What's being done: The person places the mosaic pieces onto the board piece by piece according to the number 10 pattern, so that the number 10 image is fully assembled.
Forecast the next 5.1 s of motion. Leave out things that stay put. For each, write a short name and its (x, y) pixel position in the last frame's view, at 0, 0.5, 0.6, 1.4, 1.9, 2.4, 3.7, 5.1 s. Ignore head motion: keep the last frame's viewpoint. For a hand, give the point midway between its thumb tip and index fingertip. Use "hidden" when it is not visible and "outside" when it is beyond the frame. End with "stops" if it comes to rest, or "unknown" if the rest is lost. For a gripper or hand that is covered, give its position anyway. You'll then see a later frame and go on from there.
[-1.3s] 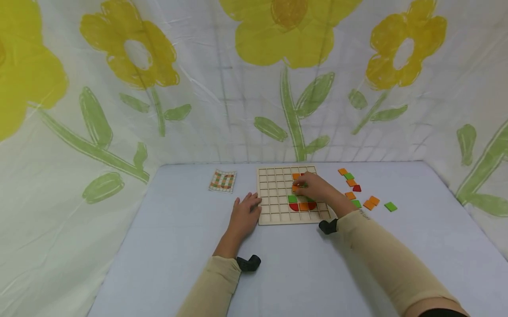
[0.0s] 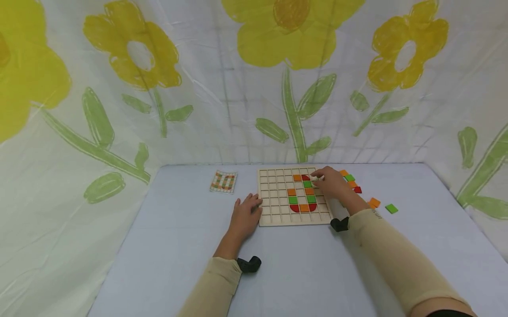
green square tile: (350, 178) (349, 177) (347, 178) (336, 182) (307, 177) (290, 183) stops
red quarter-circle tile: (358, 190) (358, 190) (358, 190) (358, 190) (358, 190) (358, 190) hidden (324, 176)
right hand: (309, 179) (341, 177) (341, 179) (332, 182) (301, 181) (285, 185) (316, 178) (322, 175)

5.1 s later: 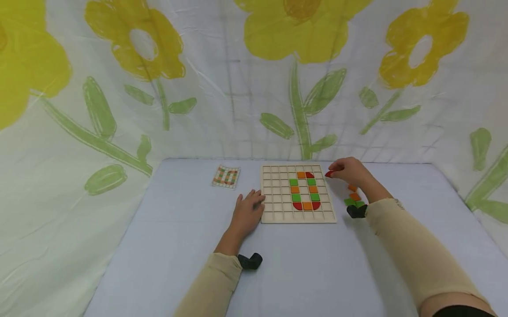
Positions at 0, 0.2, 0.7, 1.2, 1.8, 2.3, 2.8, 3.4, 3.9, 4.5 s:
red quarter-circle tile: (329, 174) (311, 172) (293, 174) stops
orange square tile: (348, 171) (348, 171) (348, 171) (348, 171) (348, 171) (348, 171) (346, 171) (342, 172) (290, 169) (268, 174)
right hand: (327, 173) (309, 170) (290, 170) (287, 174) (301, 168) (342, 164) (345, 174) (339, 172) (287, 169) (264, 174)

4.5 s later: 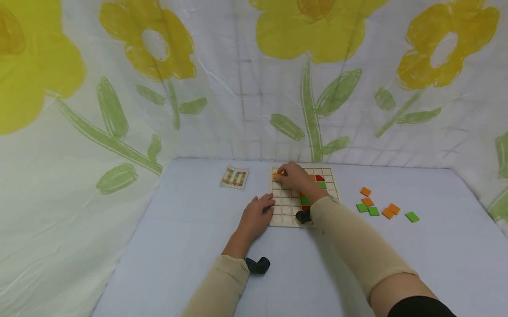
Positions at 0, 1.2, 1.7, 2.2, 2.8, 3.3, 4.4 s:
green square tile: (362, 208) (362, 208) (362, 208) (362, 208) (360, 207) (345, 195) (285, 177)
right hand: (273, 176) (285, 173) (335, 183) (357, 200) (356, 208) (341, 197) (280, 177)

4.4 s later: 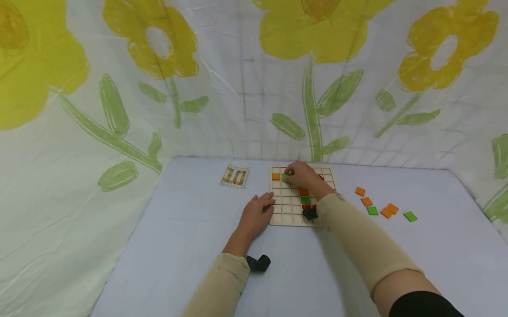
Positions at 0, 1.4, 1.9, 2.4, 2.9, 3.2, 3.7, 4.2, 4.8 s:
orange square tile: (360, 191) (360, 191) (359, 191) (356, 190) (304, 181) (289, 182) (286, 184) stops
right hand: (281, 176) (359, 180) (356, 190) (352, 190) (299, 181) (284, 183) (282, 184) (282, 184) (319, 182)

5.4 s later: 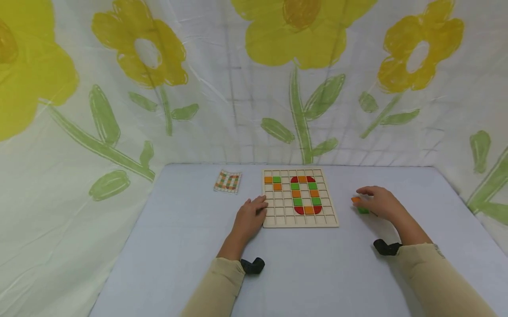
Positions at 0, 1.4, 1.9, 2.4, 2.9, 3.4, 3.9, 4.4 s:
green square tile: (364, 210) (361, 207) (324, 195) (284, 191) (278, 194) stops
right hand: (351, 197) (360, 210) (321, 197) (282, 193) (275, 195) (280, 193) (329, 192) (353, 202)

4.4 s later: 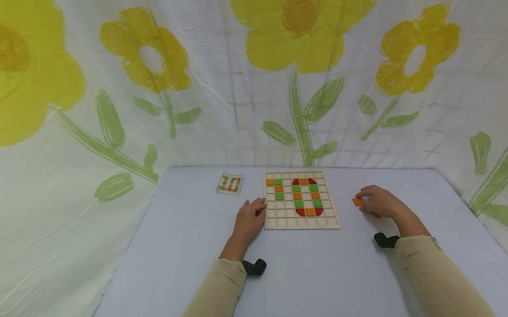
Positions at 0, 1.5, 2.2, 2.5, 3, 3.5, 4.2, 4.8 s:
orange square tile: (357, 202) (282, 203) stops
green square tile: (400, 214) (400, 214) (400, 214) (400, 214) (400, 214) (395, 212) (394, 212) (356, 203)
right hand: (354, 203) (278, 205) (286, 203) (322, 200) (385, 211) (389, 213) (394, 216) (352, 205)

